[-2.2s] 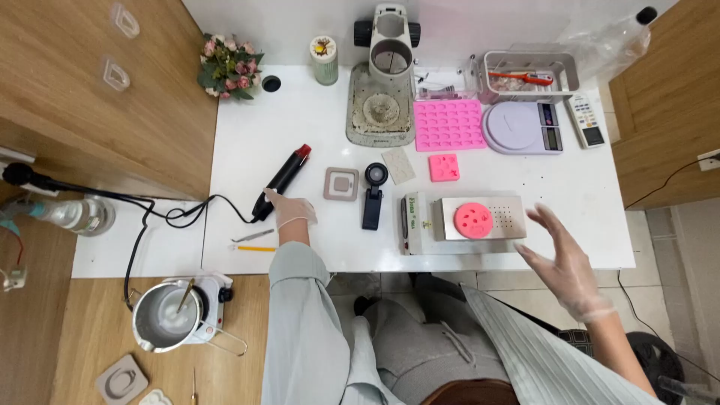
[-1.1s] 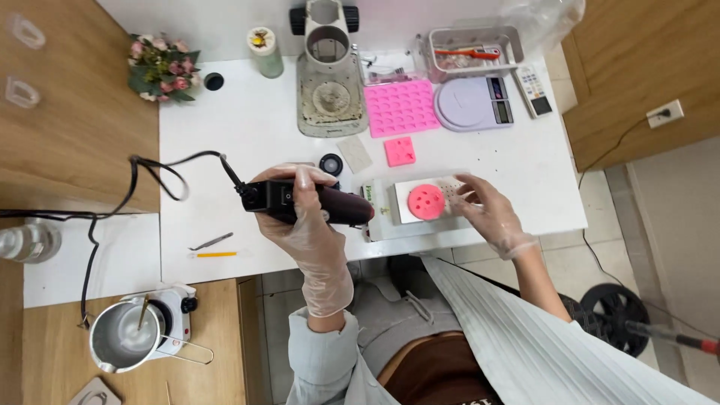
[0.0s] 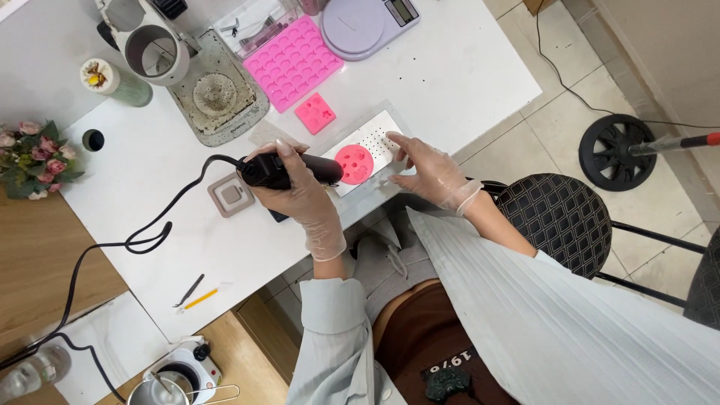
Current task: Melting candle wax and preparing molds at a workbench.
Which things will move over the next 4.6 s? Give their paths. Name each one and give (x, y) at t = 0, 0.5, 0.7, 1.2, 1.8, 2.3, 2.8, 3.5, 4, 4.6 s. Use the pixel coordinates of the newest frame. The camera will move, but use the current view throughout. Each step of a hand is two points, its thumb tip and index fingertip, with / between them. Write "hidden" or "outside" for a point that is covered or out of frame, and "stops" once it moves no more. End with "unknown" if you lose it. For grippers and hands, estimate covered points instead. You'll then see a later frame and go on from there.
black heat gun with red nozzle: (290, 171) (293, 166) (293, 165) (290, 162) (299, 143) (305, 140) (310, 143) (307, 152) (305, 162) (311, 157)
left hand: (282, 143)/(278, 153) (283, 138)/(280, 146) (284, 137)/(279, 146) (277, 134)/(275, 143) (288, 112)/(282, 118) (302, 109)/(292, 114) (315, 111)/(302, 119) (313, 122)/(299, 129) (308, 131)/(297, 137) (307, 127)/(300, 132)
right hand: (391, 184)/(387, 136) (389, 183)/(388, 135) (389, 184)/(387, 137) (384, 184)/(378, 137) (369, 191)/(369, 137) (372, 186)/(372, 134) (370, 184)/(369, 134) (374, 182)/(372, 132) stops

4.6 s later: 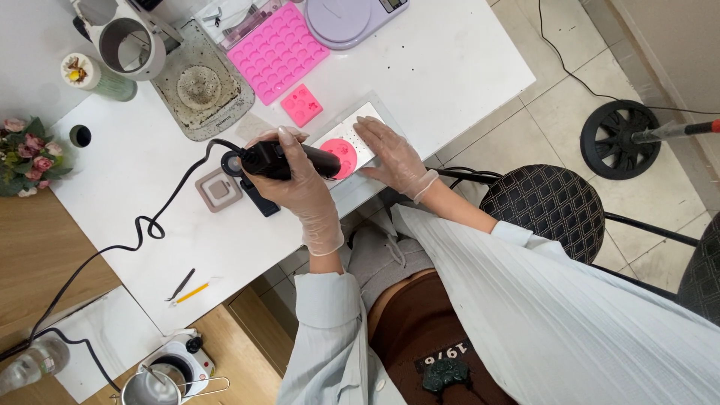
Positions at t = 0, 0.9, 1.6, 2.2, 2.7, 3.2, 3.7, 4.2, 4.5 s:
black heat gun with red nozzle: (289, 161) (295, 156) (301, 144) (296, 139) (296, 136) (293, 141) (301, 135) (299, 132) (305, 145)
left hand: (281, 131)/(276, 137) (287, 125)/(284, 133) (291, 115)/(288, 123) (284, 106)/(281, 116) (285, 104)/(282, 113) (288, 110)/(280, 118) (297, 106)/(288, 113) (295, 102)/(286, 110) (308, 118)/(297, 124)
right hand: (363, 173)/(355, 123) (359, 173)/(352, 125) (361, 174)/(351, 127) (362, 175)/(353, 127) (362, 175)/(353, 128) (383, 164)/(394, 104) (409, 150)/(414, 109) (411, 153)/(413, 117) (411, 153)/(414, 116)

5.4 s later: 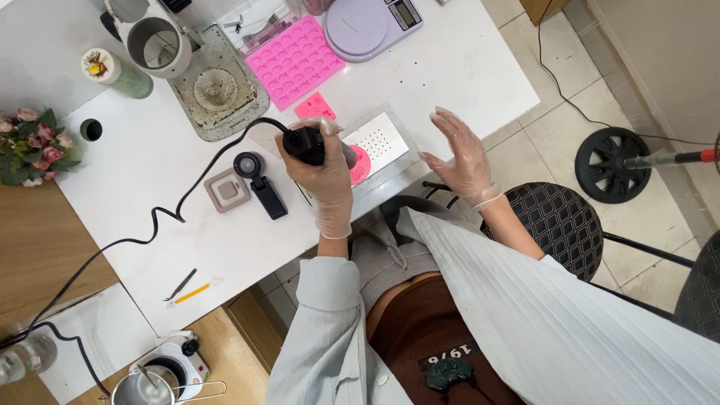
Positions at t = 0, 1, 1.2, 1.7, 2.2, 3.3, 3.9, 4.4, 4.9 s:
black heat gun with red nozzle: (315, 147) (235, 198) (233, 222) (239, 218) (222, 213) stops
left hand: (324, 122)/(315, 128) (232, 185)/(217, 198) (219, 212)/(197, 224) (198, 209)/(192, 230) (254, 294)/(262, 284) outside outside outside outside/(243, 390)
right hand: (420, 159)/(431, 117) (413, 187)/(406, 154) (405, 193)/(396, 161) (436, 192)/(426, 159) (360, 226)/(349, 213) (209, 322)/(222, 335) (202, 327)/(216, 341) (204, 329)/(215, 344) (177, 332)/(188, 321)

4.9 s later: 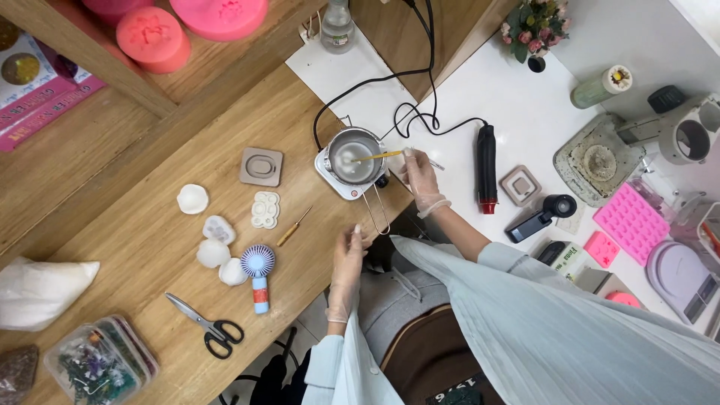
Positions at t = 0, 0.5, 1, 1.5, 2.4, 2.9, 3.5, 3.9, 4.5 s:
wooden-handled stirring tool: (378, 155) (371, 151) (381, 145) (366, 159) (370, 147) (387, 160) (368, 166) (355, 155) (351, 142)
left hand: (357, 231)/(356, 225) (386, 202)/(388, 206) stops
right hand: (410, 152)/(405, 156) (378, 141)/(371, 144) (392, 146)/(388, 144) (378, 154)/(372, 152) (389, 157)/(374, 152) (398, 164)/(395, 158) (371, 167)/(367, 165) (352, 152)/(349, 156) (352, 143)/(349, 145)

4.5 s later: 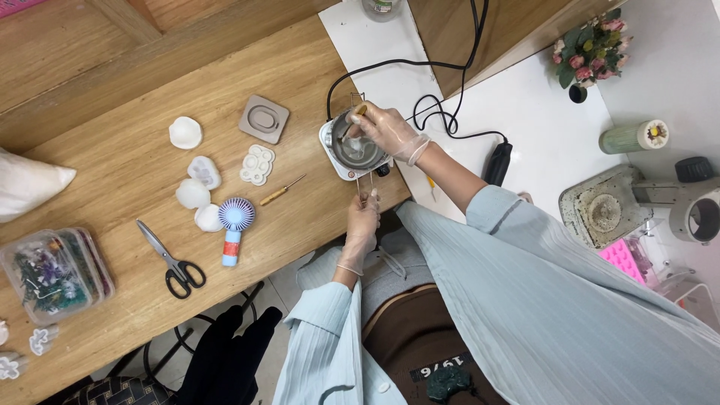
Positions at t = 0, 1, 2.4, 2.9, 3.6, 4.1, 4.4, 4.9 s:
wooden-handled stirring tool: (354, 117) (358, 106) (350, 132) (355, 126) (355, 114) (343, 123) (340, 133) (350, 138)
right hand: (354, 118)/(352, 120) (353, 110)/(357, 114) (361, 142)/(343, 128) (351, 132)/(355, 126) (353, 110)/(356, 106) (338, 126)/(343, 119) (338, 140)/(341, 133) (344, 148)/(347, 140)

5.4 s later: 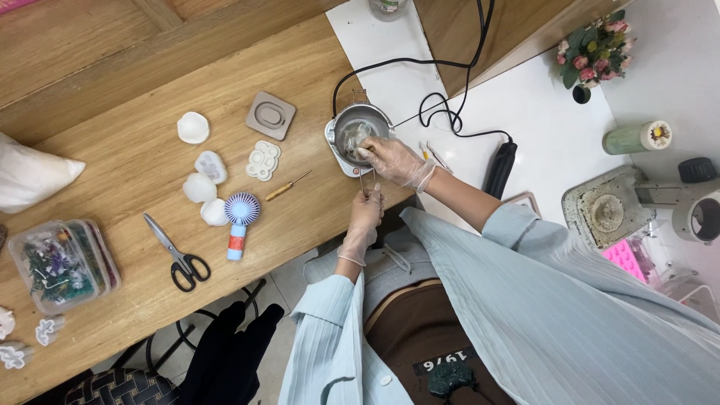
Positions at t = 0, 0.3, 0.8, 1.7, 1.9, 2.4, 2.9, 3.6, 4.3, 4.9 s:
wooden-handled stirring tool: (364, 146) (380, 145) (393, 143) (387, 136) (395, 135) (392, 133) (387, 129) (371, 110) (355, 119) (355, 142)
right hand: (363, 154)/(362, 148) (377, 147)/(370, 156) (393, 139)/(385, 155) (383, 132)/(380, 148) (396, 126)/(396, 143) (393, 116)/(395, 130) (385, 111)/(389, 120) (365, 101)/(370, 108) (345, 116)/(351, 118) (350, 145)/(355, 149)

